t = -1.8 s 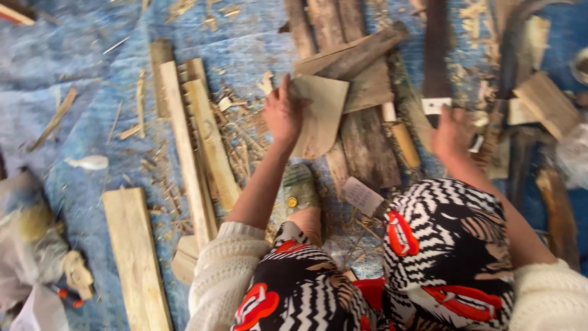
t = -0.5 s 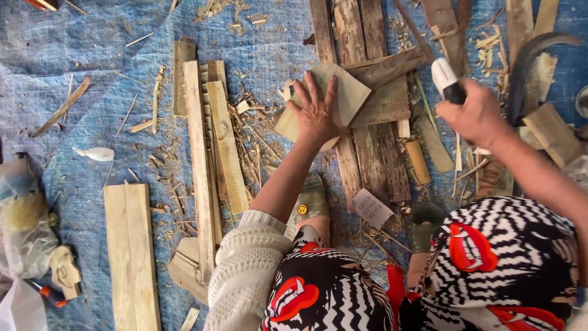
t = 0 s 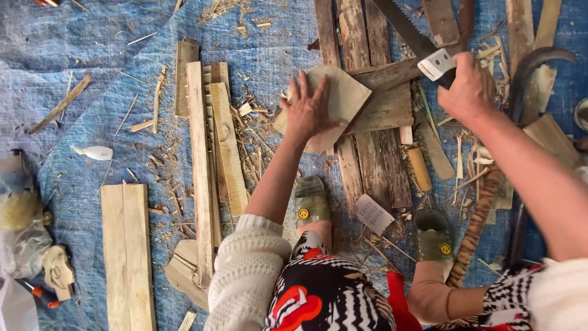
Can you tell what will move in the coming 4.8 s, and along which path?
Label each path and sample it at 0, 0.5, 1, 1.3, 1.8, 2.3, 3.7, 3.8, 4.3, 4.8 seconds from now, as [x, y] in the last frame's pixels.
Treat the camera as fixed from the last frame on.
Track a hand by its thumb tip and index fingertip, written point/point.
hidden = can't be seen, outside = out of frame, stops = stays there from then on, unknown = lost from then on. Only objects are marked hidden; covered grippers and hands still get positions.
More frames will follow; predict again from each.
pale wooden board with cut corners: [325, 107] [328, 117] [333, 119] [330, 118] [330, 113] [328, 111] [327, 107] stops
hand saw with black and white handle: [423, 50] [416, 57] [411, 75] [426, 87] [406, 126] [411, 111] [385, 130] [385, 130] [381, 131] [378, 121]
narrow dark weathered plank: [379, 78] [375, 87] [379, 96] [381, 97] [376, 124] [373, 122] [382, 89] stops
left hand: [345, 125]/[324, 74] [307, 127]/[286, 109] [336, 131]/[307, 92] [354, 145]/[331, 90] [359, 142]/[336, 88] [356, 136]/[335, 84] [355, 132]/[344, 83] stops
right hand: [447, 77]/[458, 59] [432, 90]/[438, 75] [425, 105]/[432, 90] [416, 118]/[426, 105] [397, 173]/[410, 152] [397, 151]/[417, 136] [397, 187]/[408, 171] [398, 188]/[407, 172] [395, 190]/[403, 174] [386, 171]/[395, 156]

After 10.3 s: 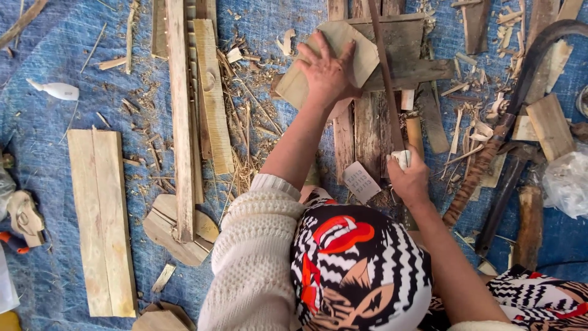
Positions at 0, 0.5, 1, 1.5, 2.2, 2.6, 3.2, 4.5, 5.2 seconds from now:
pale wooden board with cut corners: [328, 67] [332, 74] [327, 62] [322, 52] [324, 59] stops
hand saw with black and white handle: [390, 99] [390, 98] [388, 93] [384, 88] [385, 91] [389, 95] [383, 84] [387, 82] [388, 96]
narrow dark weathered plank: [397, 74] [382, 75] [389, 55] [393, 43] stops
left hand: [362, 94]/[352, 38] [289, 75]/[270, 77] [270, 73]/[275, 76] [359, 64]/[326, 12] [361, 80]/[342, 23] stops
right hand: [393, 160]/[402, 146] [386, 161]/[399, 148] [385, 151]/[394, 139] [384, 150]/[393, 137] [389, 155]/[397, 140] [394, 156]/[401, 142] [387, 147]/[399, 132] [387, 142]/[396, 129] [391, 156]/[400, 142]

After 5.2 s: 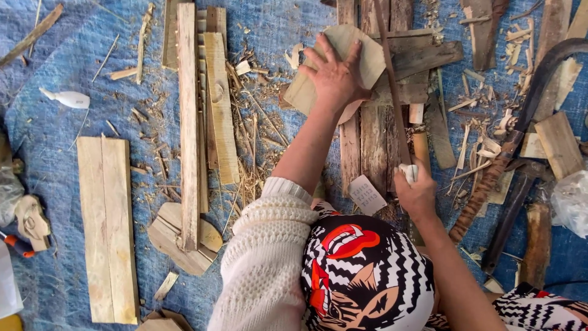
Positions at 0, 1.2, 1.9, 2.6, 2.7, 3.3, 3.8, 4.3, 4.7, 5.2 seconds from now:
hand saw with black and white handle: [398, 110] [394, 93] [397, 99] [399, 110] [402, 105] [393, 87] stops
right hand: [400, 170]/[409, 157] [398, 157]/[412, 142] [400, 157]/[412, 142] [402, 168]/[412, 156] [401, 164]/[414, 151] [397, 147]/[411, 132] [398, 147]/[413, 132] [400, 152]/[416, 133] [399, 148]/[414, 131] [396, 146]/[408, 134]

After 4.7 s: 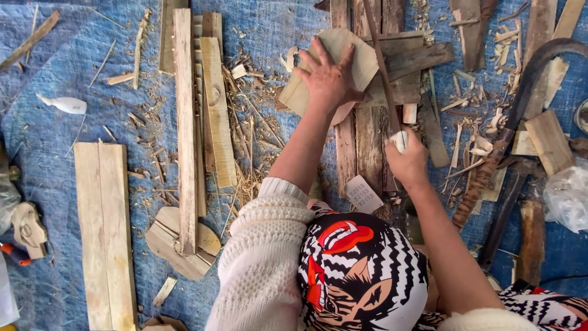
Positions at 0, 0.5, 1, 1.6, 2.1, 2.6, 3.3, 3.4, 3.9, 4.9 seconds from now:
hand saw with black and white handle: [388, 87] [386, 89] [389, 93] [393, 110] [394, 113] [395, 110] [391, 95] [394, 112] [399, 100] [396, 106]
right hand: [391, 149]/[405, 132] [388, 148]/[399, 135] [393, 152]/[407, 138] [399, 169]/[411, 154] [399, 174]/[410, 158] [401, 169]/[415, 154] [397, 158]/[411, 144] [402, 173]/[414, 158] [403, 161]/[413, 149] [402, 168]/[413, 153]

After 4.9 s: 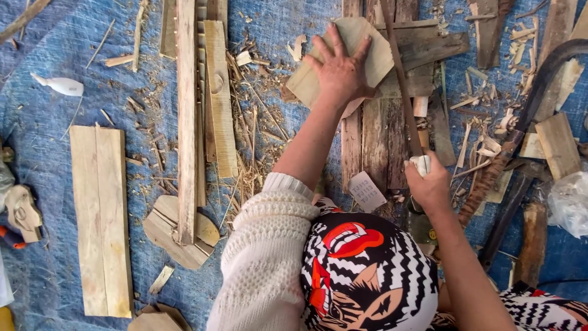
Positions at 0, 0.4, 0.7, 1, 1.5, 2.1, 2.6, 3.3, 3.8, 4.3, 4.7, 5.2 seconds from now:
hand saw with black and white handle: [406, 101] [403, 110] [400, 88] [407, 109] [410, 108] [411, 110] [404, 97] [408, 104] [402, 93] stops
right hand: [408, 166]/[420, 151] [407, 176]/[418, 161] [402, 151]/[415, 137] [407, 172]/[417, 157] [415, 174]/[426, 158] [418, 177]/[429, 161] [407, 158]/[414, 147] [410, 166]/[423, 150] [404, 150]/[418, 136] [402, 149]/[417, 136] [404, 155]/[415, 144] [402, 151]/[418, 136]

